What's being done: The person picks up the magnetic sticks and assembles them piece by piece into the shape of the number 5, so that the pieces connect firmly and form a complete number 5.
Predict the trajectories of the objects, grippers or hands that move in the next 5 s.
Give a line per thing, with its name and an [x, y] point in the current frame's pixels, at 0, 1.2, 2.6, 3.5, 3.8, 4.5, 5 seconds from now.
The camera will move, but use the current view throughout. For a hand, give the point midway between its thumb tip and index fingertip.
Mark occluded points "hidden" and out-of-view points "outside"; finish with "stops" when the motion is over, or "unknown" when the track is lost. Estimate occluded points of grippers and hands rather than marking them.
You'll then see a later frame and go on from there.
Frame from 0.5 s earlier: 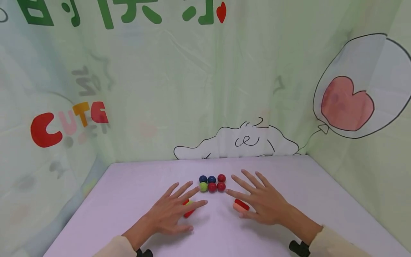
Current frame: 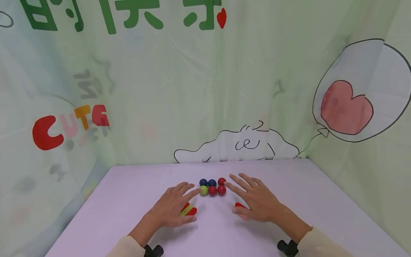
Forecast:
red magnetic ball: [222, 191] [222, 191] [223, 187] [227, 199] [226, 203] [227, 206] [227, 206]
red magnetic stick: [191, 213] [191, 213] [191, 212] [192, 211] [192, 211] [194, 209] [201, 202]
left hand: [210, 204] [205, 212] [204, 212] [204, 213] [203, 212] [203, 211] [212, 203]
right hand: [238, 196] [228, 191] [229, 188] [234, 198] [233, 203] stops

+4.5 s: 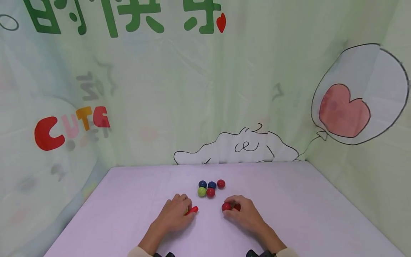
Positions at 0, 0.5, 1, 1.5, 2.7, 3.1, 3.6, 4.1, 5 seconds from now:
red magnetic stick: [193, 211] [200, 203] [210, 206] [216, 209] stops
left hand: [202, 212] [211, 204] [221, 208] [225, 210] [221, 199] [221, 194] [223, 192] stops

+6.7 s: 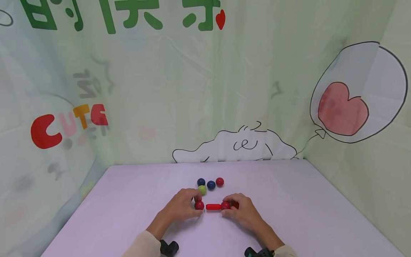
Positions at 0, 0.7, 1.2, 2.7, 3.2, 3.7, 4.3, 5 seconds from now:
lime green magnetic stick: hidden hidden hidden [184, 212] [186, 213] [197, 217] [200, 222] [201, 223]
left hand: [212, 206] [212, 209] [211, 209] [194, 212] [198, 213] [209, 213] [213, 211] [212, 207]

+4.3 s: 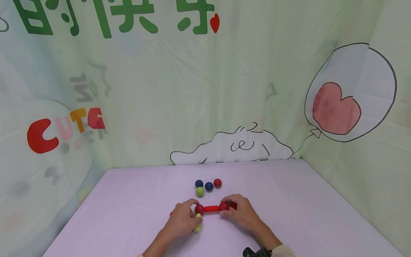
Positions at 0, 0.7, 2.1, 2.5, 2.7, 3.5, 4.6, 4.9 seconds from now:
lime green magnetic ball: [200, 191] [200, 191] [197, 193] [196, 193] [195, 194] [193, 200] [194, 231] [195, 233]
left hand: [211, 211] [210, 208] [211, 193] [209, 194] [208, 194] [206, 200] [209, 230] [214, 232]

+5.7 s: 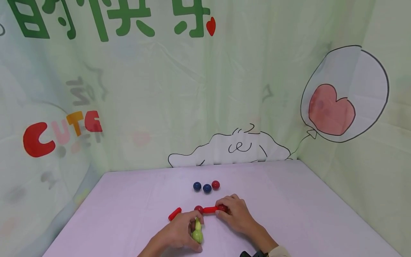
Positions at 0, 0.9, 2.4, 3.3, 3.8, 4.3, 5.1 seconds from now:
pink magnetic stick: hidden hidden hidden hidden [234, 216] [229, 220] [211, 231]
right hand: [224, 208] [223, 207] [227, 206] [233, 206] [241, 216] [237, 221] [219, 232]

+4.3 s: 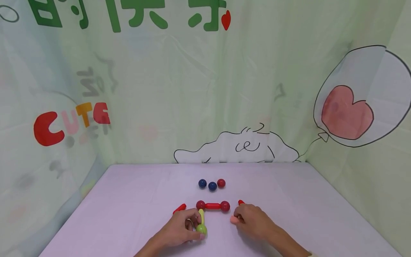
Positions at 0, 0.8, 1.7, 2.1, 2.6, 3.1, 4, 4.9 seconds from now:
red magnetic ball: [221, 183] [221, 183] [221, 183] [221, 183] [221, 183] [221, 185] [227, 192] [228, 221]
pink magnetic stick: [236, 221] [217, 230] stops
right hand: [243, 221] [225, 232] [228, 219] [230, 210] [231, 191] [229, 186] [231, 193] [232, 223]

